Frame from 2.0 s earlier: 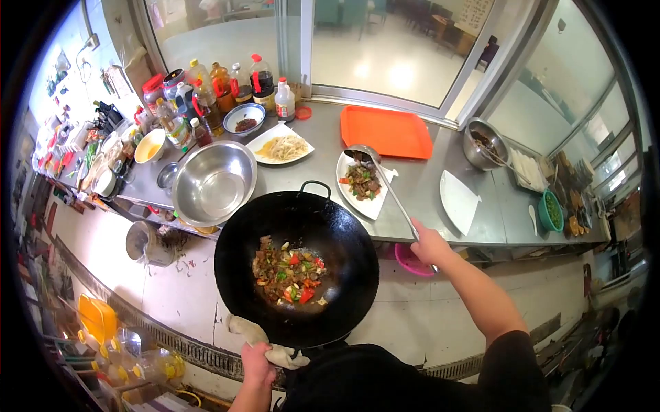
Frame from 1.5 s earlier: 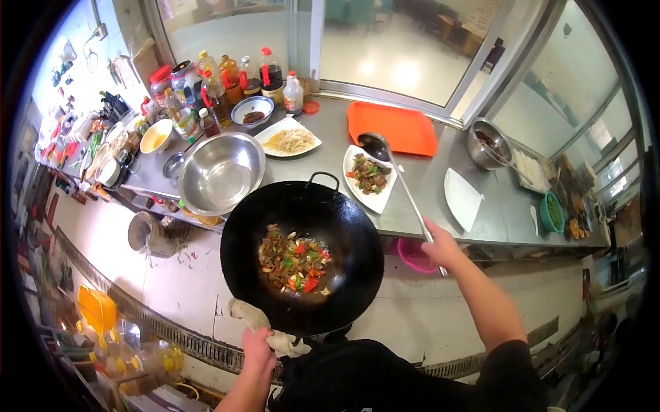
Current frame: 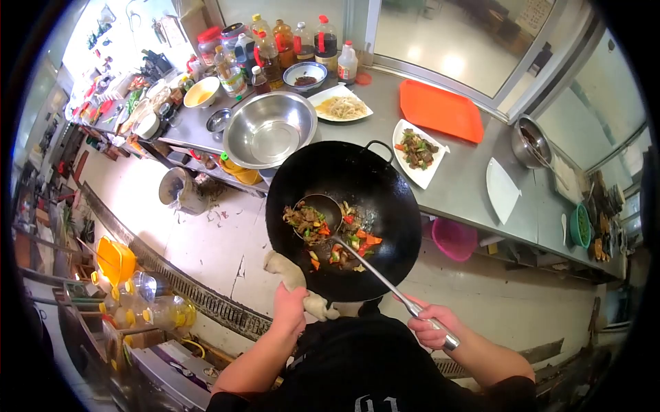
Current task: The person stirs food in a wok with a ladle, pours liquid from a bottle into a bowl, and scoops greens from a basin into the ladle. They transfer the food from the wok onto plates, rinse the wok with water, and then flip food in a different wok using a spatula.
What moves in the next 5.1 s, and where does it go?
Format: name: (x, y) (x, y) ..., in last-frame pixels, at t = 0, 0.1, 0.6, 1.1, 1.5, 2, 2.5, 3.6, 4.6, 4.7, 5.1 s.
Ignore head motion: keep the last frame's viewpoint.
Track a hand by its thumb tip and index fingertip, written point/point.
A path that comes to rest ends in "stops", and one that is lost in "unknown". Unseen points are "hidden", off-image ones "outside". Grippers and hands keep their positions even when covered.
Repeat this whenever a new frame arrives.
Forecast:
long steel ladle: (369, 268) (383, 259) (467, 189) (452, 183) (449, 174) (451, 161) (403, 218) (417, 234) (427, 248) (431, 254) (391, 293)
beige cloth: (296, 283) (296, 283) (305, 289) (304, 288) (300, 285) (296, 282) (299, 277) (298, 280) (304, 283) (309, 286) (309, 285)
left hand: (305, 290)/(301, 277) (305, 291)/(301, 279) (313, 296)/(308, 283) (312, 296)/(308, 282) (308, 295)/(306, 279) (304, 291)/(301, 276) (307, 286)/(303, 270) (311, 292)/(302, 274) (319, 295)/(306, 279) (325, 297)/(309, 280) (327, 298)/(307, 280)
right hand: (425, 317)/(401, 299) (439, 309)/(415, 291) (501, 245)/(481, 222) (459, 242)/(459, 213) (457, 227)/(459, 201) (469, 211)/(467, 184) (443, 286)/(434, 253) (450, 304)/(445, 272) (459, 303)/(450, 276) (462, 311)/(453, 281) (461, 346)/(438, 326)

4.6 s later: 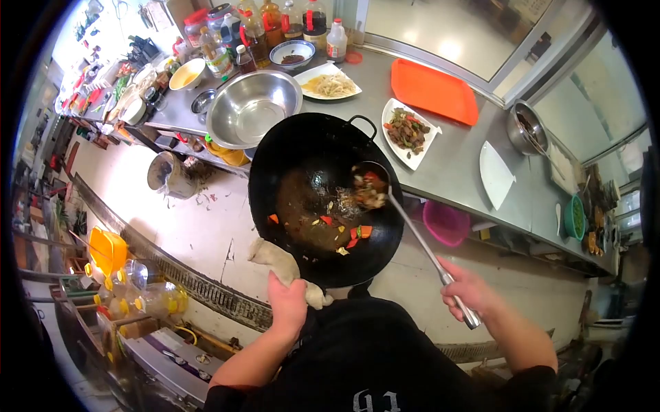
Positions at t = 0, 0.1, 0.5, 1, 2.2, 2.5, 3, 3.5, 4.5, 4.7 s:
long steel ladle: (415, 233) (418, 240) (375, 281) (359, 246) (353, 246) (408, 219) (375, 273) (401, 227) (396, 217) (444, 197)
beige cloth: (285, 269) (290, 272) (289, 271) (294, 274) (294, 272) (296, 273) (297, 274) (298, 274) (289, 269) (290, 269)
left hand: (300, 282)/(287, 264) (305, 284)/(290, 265) (308, 285)/(287, 265) (309, 286)/(291, 271) (313, 288)/(292, 271) (314, 287)/(296, 272) (317, 288)/(295, 266) (317, 286)/(295, 270) (307, 284)/(294, 263) (306, 284)/(294, 263)
right hand: (447, 294)/(438, 263) (450, 303)/(442, 269) (448, 341)/(425, 317) (424, 301)/(398, 282) (422, 306)/(392, 286) (435, 283)/(427, 252) (448, 332)/(422, 309) (427, 292)/(414, 263) (458, 295)/(429, 267) (469, 272)/(459, 236)

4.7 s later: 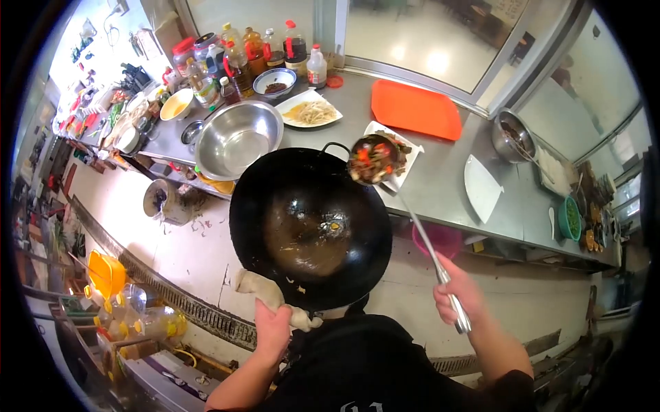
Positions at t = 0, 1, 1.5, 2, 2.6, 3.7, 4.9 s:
black wok with loop handle: (310, 229) (313, 227) (313, 225) (313, 225) (315, 225) (301, 229) (312, 257)
long steel ladle: (416, 220) (436, 188) (426, 184) (423, 174) (420, 166) (368, 269) (420, 173)
beige cloth: (270, 295) (274, 298) (273, 297) (274, 297) (275, 297) (277, 300) (263, 310)
left hand: (286, 309)/(274, 289) (287, 309)/(276, 292) (287, 309)/(276, 292) (288, 310)/(275, 292) (288, 310)/(276, 293) (293, 312)/(277, 296) (275, 321)/(264, 305)
right hand: (443, 293)/(435, 257) (442, 243)/(444, 216) (432, 239)/(434, 210) (435, 228)/(437, 200) (438, 221)/(437, 193) (418, 324)/(405, 292) (443, 233)/(439, 200)

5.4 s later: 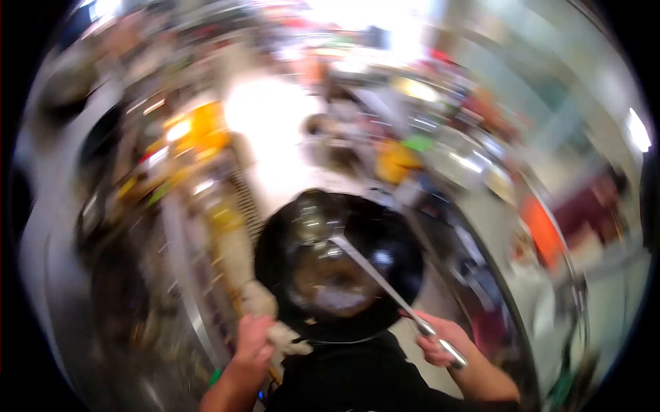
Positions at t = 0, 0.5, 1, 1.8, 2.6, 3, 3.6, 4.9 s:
black wok with loop handle: (338, 266) (128, 298) (122, 304) stops
long steel ladle: (371, 272) (130, 225) (87, 291) (95, 376) (96, 246) (82, 315) (109, 389) (93, 279)
beige cloth: (265, 312) (157, 356) (151, 321) (154, 303) (152, 313) (151, 307) stops
left hand: (271, 326)/(269, 318) (144, 353)/(141, 353) (130, 310)/(135, 315) (133, 297)/(139, 298) (131, 304)/(133, 302) (130, 307)/(137, 302) (295, 360)/(301, 359) (298, 332)/(305, 331)
right hand: (437, 333)/(411, 314) (193, 238)/(175, 237) (106, 264)/(102, 274) (86, 348)/(93, 361) (97, 217)/(102, 229) (96, 286)/(87, 294) (102, 370)/(104, 377) (96, 253)/(96, 257)

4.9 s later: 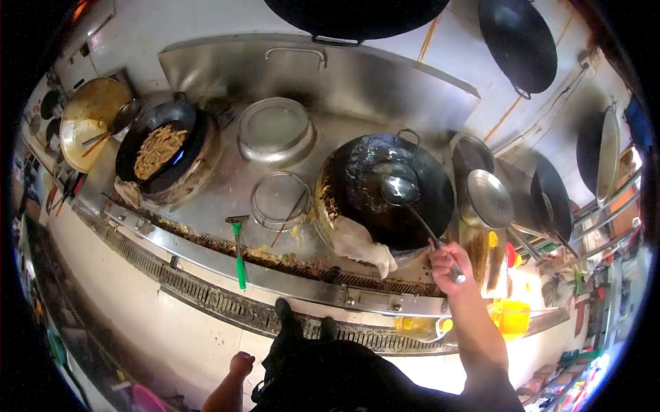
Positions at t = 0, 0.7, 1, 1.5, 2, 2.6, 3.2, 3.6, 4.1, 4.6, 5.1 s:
long steel ladle: (420, 219) (318, 145) (297, 149) (364, 150) (435, 226) (317, 151) (340, 141) (427, 192) (452, 197) (414, 216) (430, 212)
left hand: (253, 360)/(251, 361) (211, 335)/(209, 334) (206, 339)/(207, 341) (208, 324)/(209, 327) (238, 341)/(236, 341) (225, 344)/(225, 346) (220, 351)/(217, 348) (233, 336)/(234, 338) (240, 379)/(237, 378) (194, 356)/(195, 355) (173, 359)/(173, 360)
right hand: (446, 248)/(443, 246) (315, 179)/(314, 154) (279, 151)/(279, 152) (375, 161)/(354, 152) (440, 263)/(439, 242) (317, 187)/(319, 161) (353, 151)/(331, 145) (454, 229)/(433, 216) (438, 281)/(451, 248) (397, 287)/(401, 264) (258, 254)/(262, 237)

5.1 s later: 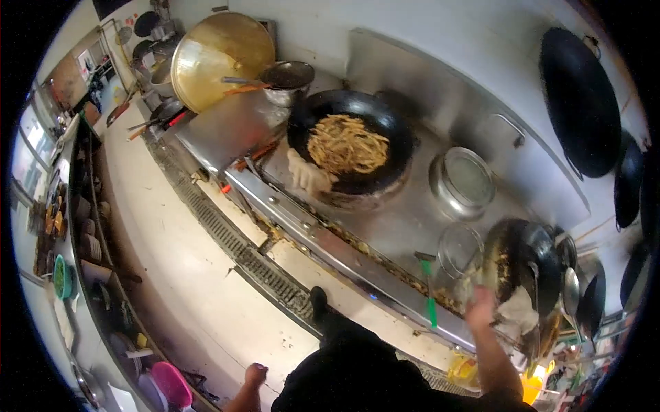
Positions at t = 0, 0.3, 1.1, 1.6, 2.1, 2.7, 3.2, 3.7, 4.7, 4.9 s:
wire skimmer with wooden handle: (274, 79) (274, 79) (280, 79) (338, 95) (359, 125) (406, 143) (331, 144) (360, 142) (374, 141) (347, 140)
left hand: (267, 370)/(262, 369) (249, 337)/(246, 336) (168, 280)/(168, 279) (171, 213)/(170, 216) (185, 237)/(187, 237) (189, 246)/(189, 243) (181, 245)/(180, 246) (179, 238)/(179, 239) stops
right hand: (471, 303)/(478, 290) (315, 263)/(311, 247) (245, 78)/(244, 82) (267, 124)/(277, 122) (305, 162)/(317, 156) (362, 192)/(371, 176) (307, 146)/(306, 148) (312, 154)/(313, 155) (341, 167)/(346, 165) (319, 150)/(318, 152)

